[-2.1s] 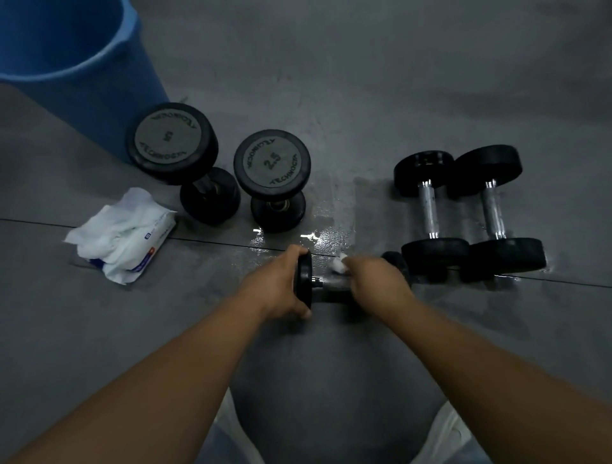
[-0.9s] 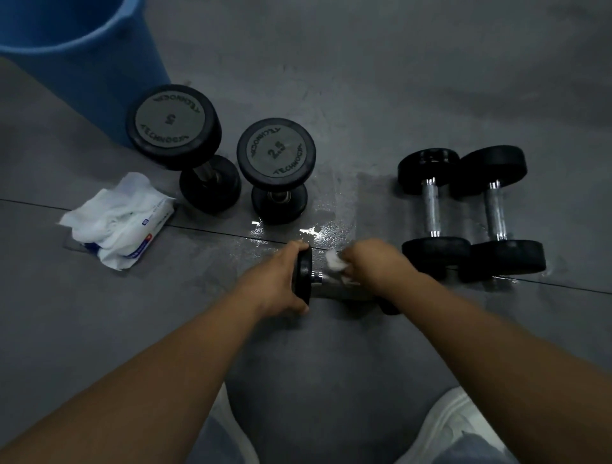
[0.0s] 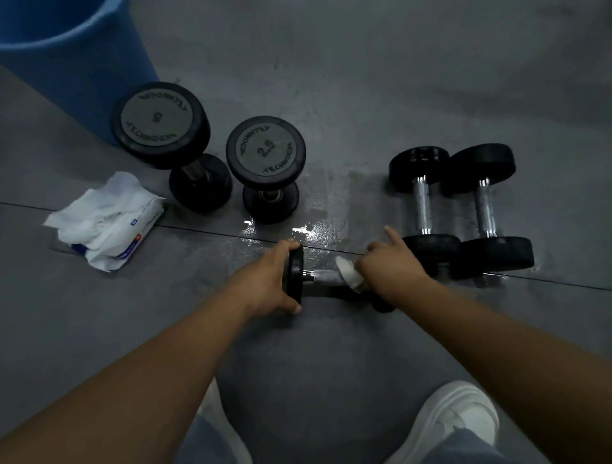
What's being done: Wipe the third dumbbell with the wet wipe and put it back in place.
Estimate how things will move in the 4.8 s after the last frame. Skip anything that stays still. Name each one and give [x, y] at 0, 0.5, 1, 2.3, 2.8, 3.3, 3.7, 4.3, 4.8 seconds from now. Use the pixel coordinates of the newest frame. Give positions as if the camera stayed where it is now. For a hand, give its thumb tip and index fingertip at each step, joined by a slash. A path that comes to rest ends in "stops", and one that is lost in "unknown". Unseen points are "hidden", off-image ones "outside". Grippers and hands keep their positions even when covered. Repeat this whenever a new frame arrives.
small black 2.5 dumbbell: [340, 277] [342, 278] [344, 281] [343, 294] [343, 277] [343, 281] [342, 279] [342, 280] [341, 274]
white wet wipe: [349, 273] [344, 275] [317, 270] [309, 306] [319, 314] [357, 293] [358, 295] [345, 271] [349, 278]
left hand: [300, 315]/[299, 244] [303, 313]/[294, 237] [301, 318]/[297, 271] [309, 286]/[303, 275] [305, 255]/[290, 231] [313, 294]/[295, 245] [308, 290]/[292, 242] [307, 290]/[292, 243] [310, 274]/[293, 234]
right hand: [362, 277]/[362, 269] [352, 285]/[355, 271] [316, 271]/[330, 276] [314, 305]/[306, 293] [335, 304]/[323, 298] [351, 289]/[346, 297] [359, 297]/[361, 278] [323, 291]/[316, 285] [364, 271]/[368, 260]

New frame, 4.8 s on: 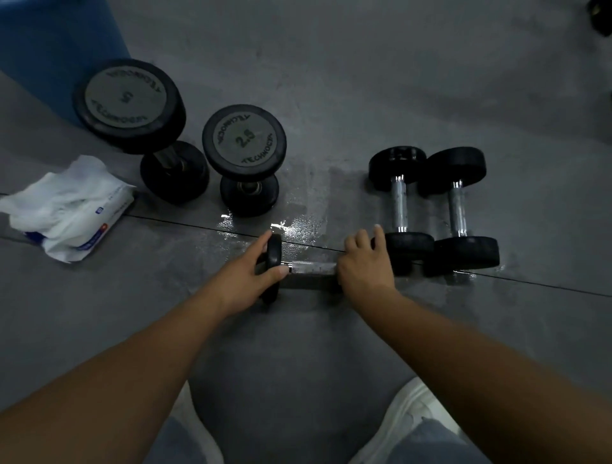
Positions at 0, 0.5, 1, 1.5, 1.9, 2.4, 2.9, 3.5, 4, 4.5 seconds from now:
white wet wipe: [326, 274] [330, 281] [334, 288] [345, 275] [323, 281] [291, 289] [289, 276] [285, 262] [284, 269] hidden
left hand: [287, 269]/[271, 228] [287, 267]/[270, 228] [286, 270]/[272, 229] [286, 269]/[271, 227] [284, 272]/[271, 230] [290, 271]/[271, 228] [276, 281]/[268, 233] stops
right hand: [341, 267]/[345, 256] [351, 280]/[354, 275] [328, 292]/[337, 281] [346, 274]/[345, 260] [346, 252]/[342, 247] [298, 273]/[298, 262] [285, 269]/[281, 261] [288, 278]/[291, 272] [289, 285]/[289, 275] [342, 265]/[341, 261]

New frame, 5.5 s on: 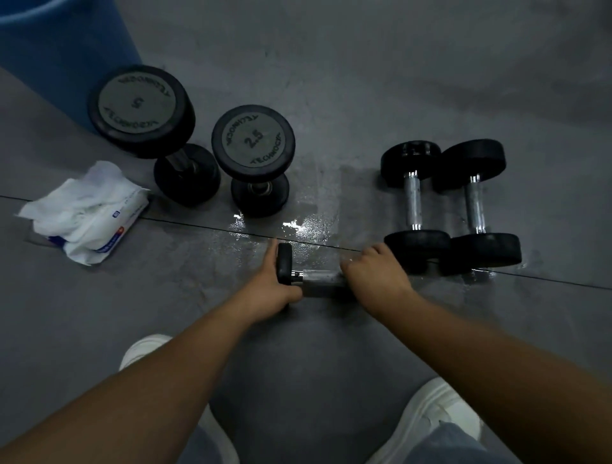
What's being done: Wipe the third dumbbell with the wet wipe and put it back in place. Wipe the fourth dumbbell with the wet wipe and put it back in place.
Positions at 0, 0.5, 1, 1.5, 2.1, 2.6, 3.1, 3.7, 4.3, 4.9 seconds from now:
small black 2.5 dumbbell: [329, 278] [322, 258] [306, 249] [344, 201] [335, 165] stops
black dumbbell with chrome handle: [413, 201] [413, 201] [413, 201] [413, 201] [413, 201] [415, 198] [391, 214] [320, 295] [323, 287] [324, 317]
white wet wipe: hidden [375, 214] [395, 210] [425, 178] [451, 142] [454, 185] [433, 219] [325, 283] hidden hidden
left hand: [299, 293]/[281, 235] [313, 245]/[347, 189] [320, 280]/[355, 221] [384, 225]/[397, 150] [403, 181]/[408, 105] [439, 253]/[441, 225] [366, 246]/[382, 250] [272, 335]/[297, 286] [280, 329]/[272, 259] [266, 345]/[280, 265]
right hand: [353, 272]/[348, 270] [386, 225]/[389, 229] [397, 218]/[399, 214] [435, 187]/[428, 184] [455, 159]/[455, 153] [459, 195]/[455, 192] [441, 229]/[438, 226] [334, 304]/[327, 291] [296, 294]/[287, 294] [293, 316]/[281, 302]

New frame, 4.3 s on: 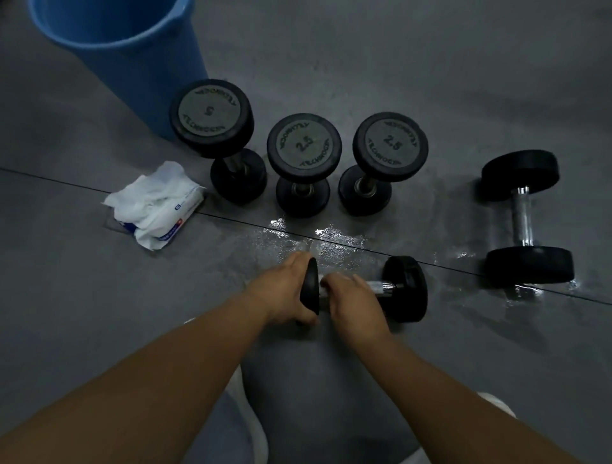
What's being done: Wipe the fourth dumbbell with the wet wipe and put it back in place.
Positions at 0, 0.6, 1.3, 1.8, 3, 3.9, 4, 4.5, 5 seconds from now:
black dumbbell with chrome handle: [359, 289] [358, 318] [360, 292] [362, 291] [362, 293] [363, 290] [363, 289] [362, 288] [364, 282]
white wet wipe: hidden hidden [331, 283] [332, 281] [328, 275] [330, 273] [345, 282] [335, 270] [339, 277]
left hand: [316, 323]/[312, 257] [302, 337]/[320, 262] [319, 300]/[312, 238] [321, 301]/[312, 239] [320, 299]/[310, 237] [324, 297]/[321, 233] [321, 294]/[321, 237] [324, 286]/[319, 233] [329, 265]/[313, 233]
right hand: [333, 291]/[324, 291] [330, 312]/[318, 298] [329, 288]/[334, 289] [337, 282]/[335, 281] [336, 285]/[330, 277] [337, 283]/[332, 277] [360, 280]/[355, 276] [345, 288]/[335, 268] [353, 288]/[346, 268]

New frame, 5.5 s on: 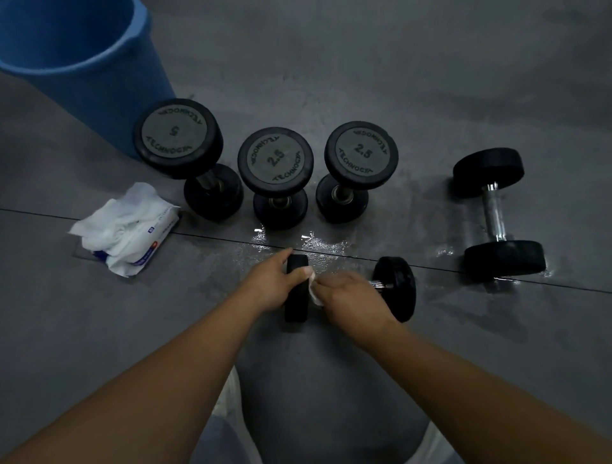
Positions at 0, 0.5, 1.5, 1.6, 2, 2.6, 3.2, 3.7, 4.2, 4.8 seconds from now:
white wet wipe: [315, 289] [315, 273] [318, 265] [315, 283] [317, 268] [332, 278] hidden hidden hidden [323, 260]
left hand: [312, 267]/[291, 246] [304, 262]/[283, 242] [299, 246]/[290, 235] [300, 246]/[290, 235] [300, 253]/[290, 238] [298, 268]/[290, 246] [298, 265]/[290, 244] [299, 263]/[291, 242] stops
right hand: [328, 302]/[321, 289] [323, 301]/[318, 277] [319, 307]/[314, 296] [332, 310]/[322, 301] [321, 306]/[315, 291] [338, 287]/[337, 279] [370, 286]/[368, 276] [365, 281]/[356, 263] [355, 273]/[351, 265] [330, 281]/[318, 267]

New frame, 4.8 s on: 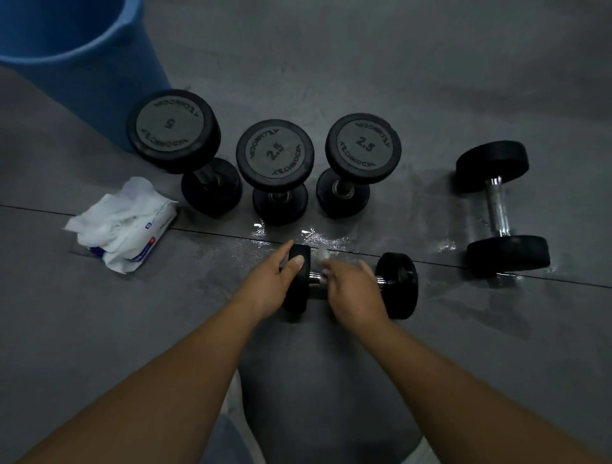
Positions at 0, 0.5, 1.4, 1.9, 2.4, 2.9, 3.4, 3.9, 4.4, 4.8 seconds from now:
white wet wipe: [323, 256] [318, 262] [327, 279] [362, 281] [336, 277] [322, 280] [329, 285] [322, 290] [314, 297] [313, 288]
left hand: [301, 257]/[292, 238] [302, 275]/[283, 242] [322, 295]/[307, 242] [314, 298]/[307, 232] [313, 299]/[308, 233] [312, 297]/[307, 233] [309, 306]/[309, 236] [305, 308]/[307, 237] [309, 310]/[314, 239] [309, 310]/[314, 239]
right hand: [331, 278]/[318, 263] [321, 290]/[308, 270] [334, 278]/[335, 270] [365, 281]/[374, 274] [344, 278]/[338, 258] [333, 277]/[326, 259] [331, 288]/[326, 272] [366, 281]/[368, 259] [333, 279]/[332, 267] [322, 285]/[316, 281]

